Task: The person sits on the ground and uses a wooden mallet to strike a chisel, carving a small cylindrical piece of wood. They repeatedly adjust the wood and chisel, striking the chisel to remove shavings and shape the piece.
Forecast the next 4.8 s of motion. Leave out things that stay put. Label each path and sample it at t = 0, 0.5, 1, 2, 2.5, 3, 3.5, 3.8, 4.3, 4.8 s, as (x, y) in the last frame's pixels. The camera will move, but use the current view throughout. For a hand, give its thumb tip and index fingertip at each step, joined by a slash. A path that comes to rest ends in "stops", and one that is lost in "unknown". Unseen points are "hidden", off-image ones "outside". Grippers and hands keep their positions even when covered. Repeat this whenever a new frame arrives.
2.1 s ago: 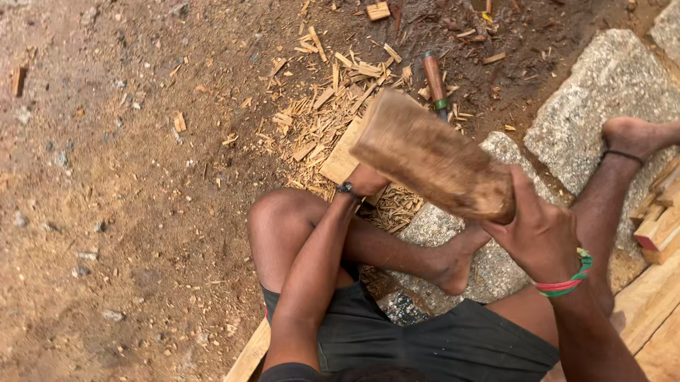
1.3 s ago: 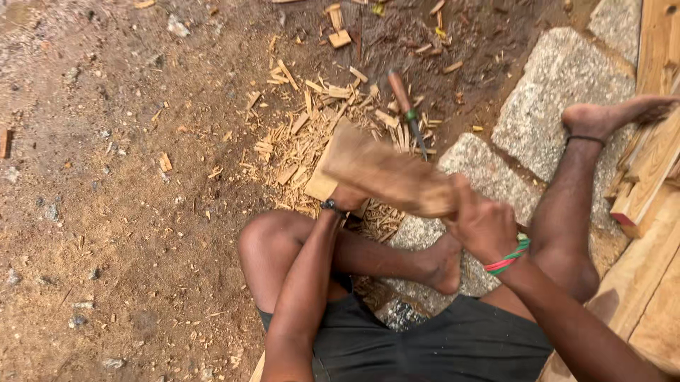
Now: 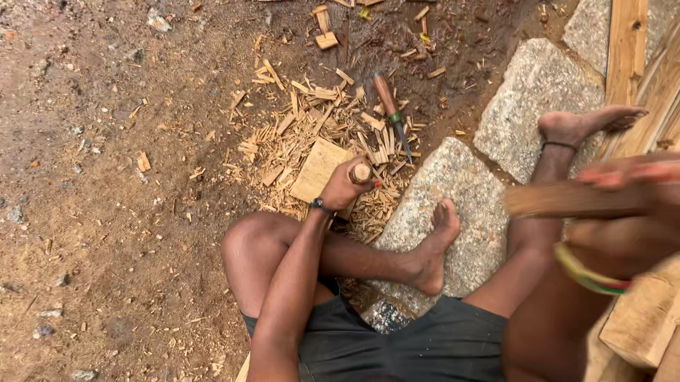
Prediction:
wooden mallet: (595, 199) (477, 182) (489, 226) (449, 219) (447, 221) (449, 178) (394, 159) (406, 181) (400, 178) (417, 177)
wide chisel with wooden handle: (357, 178) (343, 182) (337, 162) (343, 170) (348, 173) (355, 174) (353, 190) (355, 189) (358, 187) (362, 186)
left hand: (378, 184)/(372, 176) (366, 178)/(358, 170) (361, 153)/(354, 154) (364, 163)/(360, 164) (369, 167)/(365, 167) (377, 171)/(371, 168) (379, 185)/(372, 169) (377, 183)/(365, 158) (372, 170)/(367, 161) (378, 187)/(372, 181)
right hand: (563, 202)/(590, 197) (452, 222)/(476, 201) (456, 263)/(456, 265) (444, 263)/(483, 229) (444, 262)/(481, 231) (449, 221)/(494, 186) (432, 200)/(445, 149) (450, 206)/(445, 161) (436, 224)/(446, 168) (445, 220)/(460, 175)

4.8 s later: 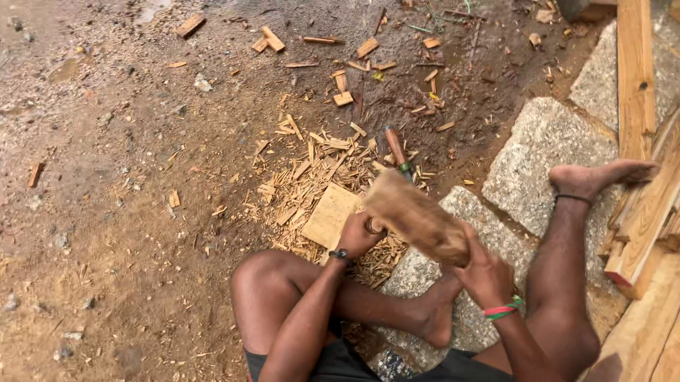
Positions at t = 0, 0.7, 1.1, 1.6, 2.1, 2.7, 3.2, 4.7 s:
wooden mallet: (425, 223) (478, 223) stops
wide chisel with wooden handle: (371, 226) (410, 241) (410, 243) (395, 232) (405, 239) (401, 236) (398, 234) (404, 241)
left hand: (386, 229)/(380, 222) (447, 244)/(435, 238) (442, 243)/(433, 240) (429, 225)/(419, 225) (436, 230)/(423, 229) (435, 232)/(426, 229) (425, 222)/(418, 225) (449, 261)/(438, 259)
right hand: (450, 266)/(466, 224) (455, 255)/(467, 229) (406, 231)/(408, 212) (391, 225)/(396, 215) (372, 210)/(385, 207) (368, 220)/(398, 230) (388, 153)/(389, 157) (393, 240)/(397, 238)

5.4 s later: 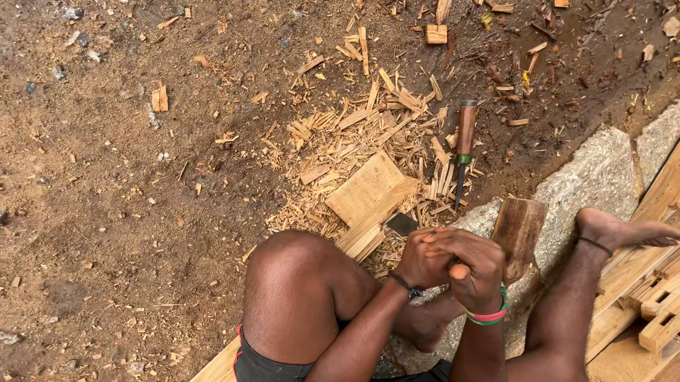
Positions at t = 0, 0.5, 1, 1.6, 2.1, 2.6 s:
wide chisel with wooden handle: (428, 242) (427, 240) (426, 242) (416, 234) hidden hidden
left hand: (458, 257)/(447, 260) (470, 241)/(456, 241) (462, 250)/(455, 243) (460, 232)/(448, 228) (456, 232)/(443, 219) (442, 211)/(424, 188)
right hand: (452, 273)/(434, 248) (506, 274)/(488, 224) (471, 243)/(445, 216) (433, 232)/(424, 221) (410, 207)/(418, 200) (408, 197)/(419, 197)

